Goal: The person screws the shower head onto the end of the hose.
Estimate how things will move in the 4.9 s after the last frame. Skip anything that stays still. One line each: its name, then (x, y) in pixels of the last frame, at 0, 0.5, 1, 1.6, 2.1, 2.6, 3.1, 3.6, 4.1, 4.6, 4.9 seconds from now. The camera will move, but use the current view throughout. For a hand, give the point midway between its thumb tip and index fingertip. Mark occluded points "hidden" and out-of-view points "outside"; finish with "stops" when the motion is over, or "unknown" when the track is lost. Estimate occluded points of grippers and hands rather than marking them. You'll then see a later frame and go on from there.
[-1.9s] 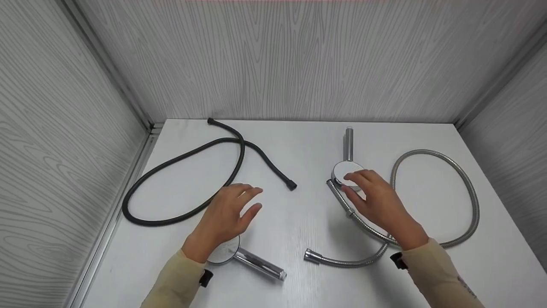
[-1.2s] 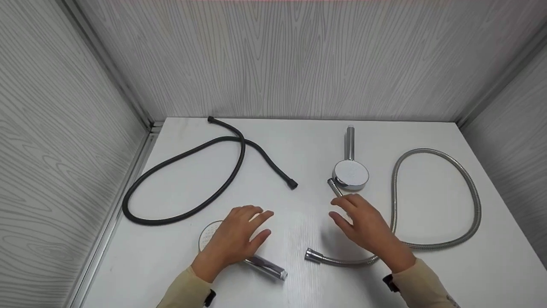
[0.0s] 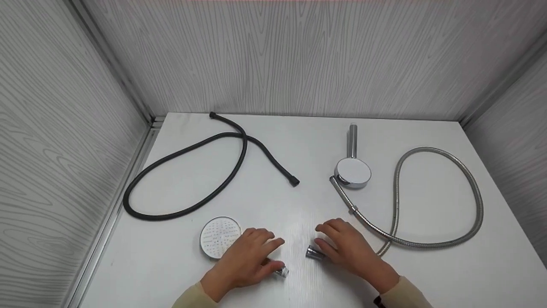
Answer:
large chrome shower head with dotted spray face: (236, 246) (236, 247) (236, 246) (236, 247) (233, 243) (232, 240) stops
right hand: (312, 232) (311, 236) (312, 235) (311, 237) (308, 241) (308, 248) (308, 247) (304, 245) (301, 243) stops

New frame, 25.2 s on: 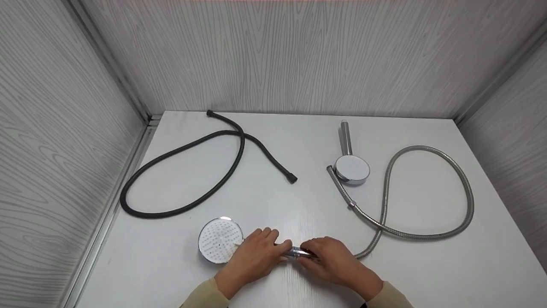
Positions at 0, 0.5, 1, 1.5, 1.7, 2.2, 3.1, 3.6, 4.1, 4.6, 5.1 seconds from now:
silver metal shower hose: (385, 198) (386, 198) (384, 196) (384, 197) (383, 197) (380, 201) (375, 180) stops
left hand: (284, 249) (283, 250) (283, 250) (283, 251) (283, 250) (285, 252) (269, 192) (274, 172) (281, 168) (287, 171) (288, 172)
right hand: (296, 251) (296, 253) (296, 253) (296, 254) (296, 253) (297, 254) (323, 189) (337, 162) (343, 149) (340, 144) (336, 149)

